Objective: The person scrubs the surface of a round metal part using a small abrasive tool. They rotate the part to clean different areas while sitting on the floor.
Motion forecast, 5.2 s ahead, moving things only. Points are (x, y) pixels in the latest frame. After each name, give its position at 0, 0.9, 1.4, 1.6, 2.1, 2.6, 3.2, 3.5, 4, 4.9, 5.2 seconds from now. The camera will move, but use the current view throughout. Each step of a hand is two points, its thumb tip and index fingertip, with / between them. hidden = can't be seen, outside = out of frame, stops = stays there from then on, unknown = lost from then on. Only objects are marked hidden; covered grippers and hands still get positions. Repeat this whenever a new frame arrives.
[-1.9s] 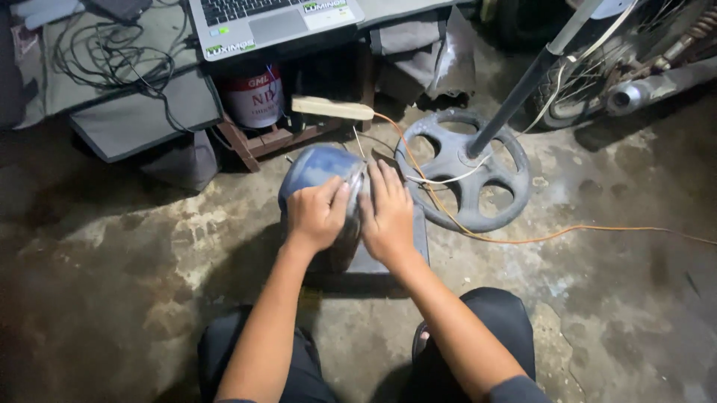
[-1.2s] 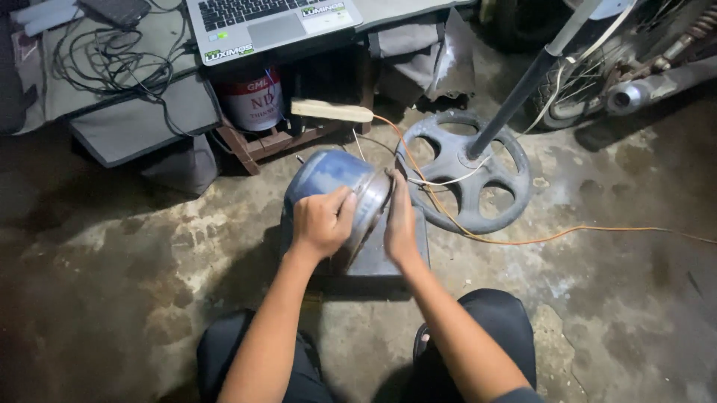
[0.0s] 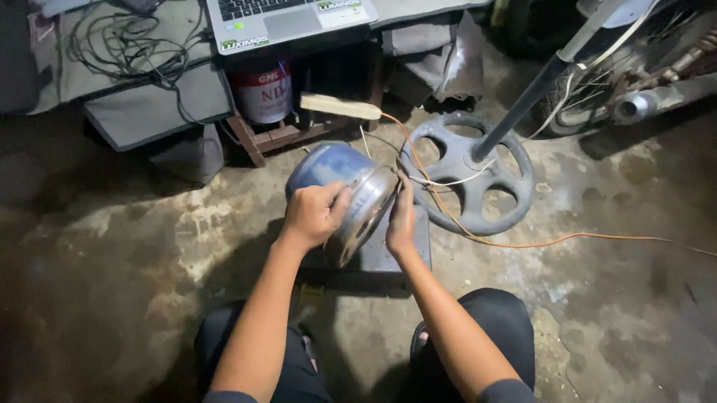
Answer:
small dark piece of sandpaper: (398, 179) (399, 175) (396, 183) (383, 189) (384, 185) (395, 174) (403, 198) (390, 189) (375, 190) (381, 205) (402, 203)
left hand: (351, 192)/(335, 206) (337, 186)/(327, 206) (336, 189)/(329, 206) (335, 190)/(329, 203) (347, 190)/(338, 203) (347, 191)/(332, 208) (350, 197)/(332, 216) (342, 188)/(327, 208) (343, 189)/(330, 207) (342, 183)/(322, 207) (356, 181)/(340, 200)
right hand: (403, 188)/(396, 168) (395, 188)/(395, 171) (403, 190)/(394, 174) (388, 211)/(377, 162) (378, 208)/(385, 170) (398, 188)/(393, 170) (413, 185)/(396, 184) (386, 200)/(395, 169) (364, 210)/(371, 171) (359, 233)/(373, 190) (383, 221)/(391, 185)

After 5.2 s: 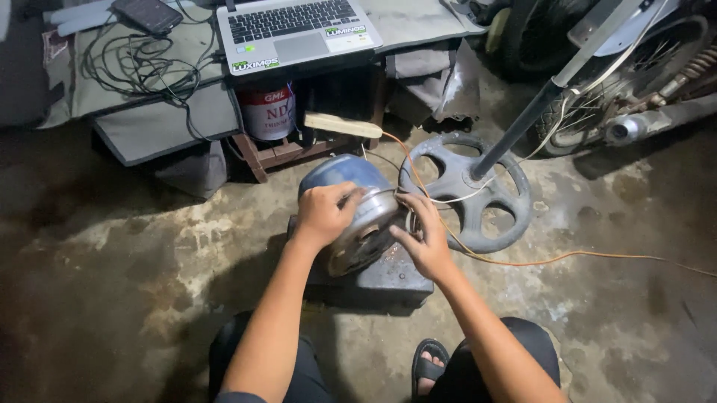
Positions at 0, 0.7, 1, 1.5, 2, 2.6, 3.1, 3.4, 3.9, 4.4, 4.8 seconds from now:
round blue and silver metal housing: (353, 213) (378, 205) stops
small dark piece of sandpaper: (407, 213) (436, 214) (438, 211) (437, 214) stops
left hand: (364, 189)/(347, 208) (395, 179)/(382, 193) (399, 189)/(394, 192) (400, 192)/(396, 193) (399, 190)/(393, 194) (398, 187)/(392, 193) (400, 187)/(393, 193) (401, 188)/(393, 193) (400, 187)/(393, 193) (399, 187)/(393, 193) (396, 184)/(389, 189)
right hand: (387, 229)/(396, 195) (432, 232)/(428, 200) (432, 223)/(428, 197) (431, 225)/(428, 205) (428, 230)/(427, 209) (426, 230)/(427, 208) (431, 231)/(430, 203) (432, 230)/(431, 200) (430, 231)/(427, 207) (431, 222)/(430, 196) (430, 227)/(425, 208)

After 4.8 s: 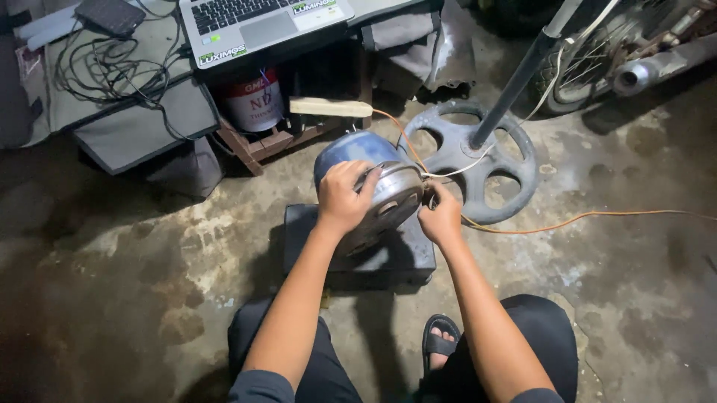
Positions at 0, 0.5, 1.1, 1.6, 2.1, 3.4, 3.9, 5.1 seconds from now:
small dark piece of sandpaper: (429, 196) (428, 203) (427, 191) (409, 221) (422, 191) (421, 188) (418, 203) (420, 201)
right hand: (427, 208)/(420, 189) (428, 215)/(420, 205) (422, 201)/(416, 173) (410, 221)/(411, 210) (418, 202)/(414, 171) (415, 198)/(415, 173) (414, 213)/(411, 204) (412, 205)/(412, 198)

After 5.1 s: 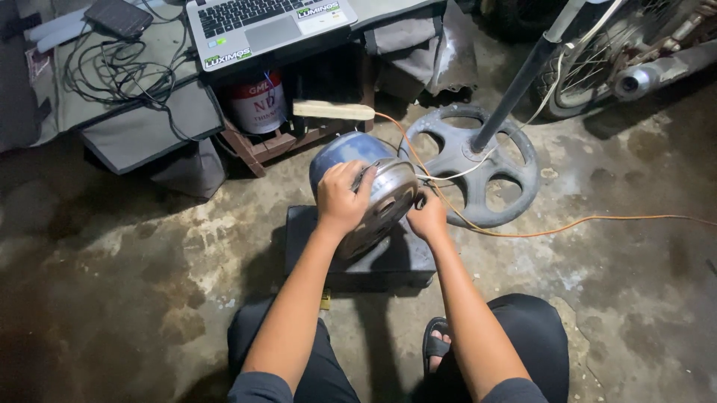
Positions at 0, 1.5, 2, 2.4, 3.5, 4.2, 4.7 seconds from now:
small dark piece of sandpaper: (419, 200) (411, 206) (419, 187) (420, 186) (414, 202) (417, 194) (412, 203)
right hand: (411, 204)/(411, 197) (410, 216)/(406, 201) (410, 193)/(408, 166) (416, 198)/(410, 167) (413, 214)/(409, 199) (414, 206)/(409, 188) (411, 217)/(407, 200)

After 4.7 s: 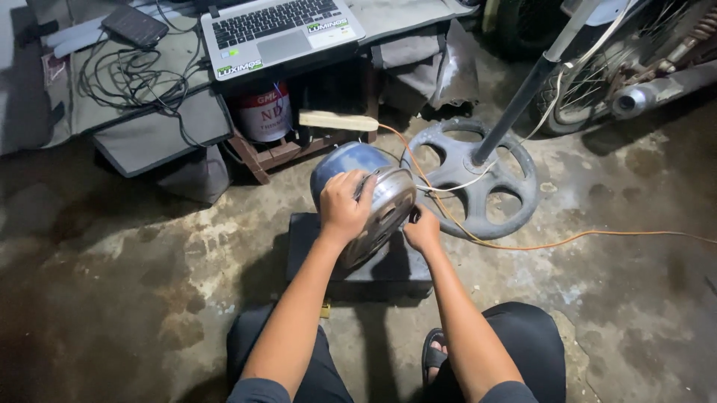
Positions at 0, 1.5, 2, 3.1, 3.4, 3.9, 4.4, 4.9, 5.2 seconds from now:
small dark piece of sandpaper: (413, 214) (419, 192) (418, 209) (417, 209) (419, 204) (420, 193) (421, 195) (421, 202) (421, 201)
right hand: (413, 227)/(409, 210) (417, 206)/(411, 176) (417, 220)/(412, 208) (416, 222)/(411, 210) (416, 215)/(409, 196) (418, 204)/(412, 183) (416, 204)/(410, 180) (418, 213)/(412, 194) (418, 212)/(413, 190)

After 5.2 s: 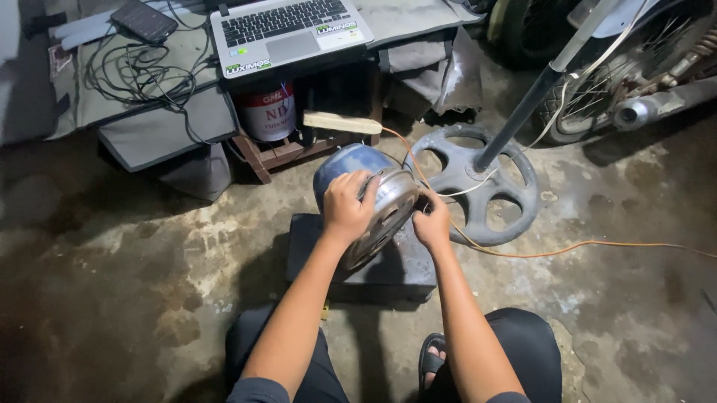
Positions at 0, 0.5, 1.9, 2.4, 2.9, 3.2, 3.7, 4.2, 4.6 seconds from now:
right hand: (419, 214)/(415, 193) (420, 211)/(413, 192) (418, 211)/(412, 187) (419, 204)/(411, 181) (419, 206)/(412, 184) (421, 204)/(412, 181) (420, 207)/(413, 182) (417, 210)/(413, 177) (415, 205)/(412, 174)

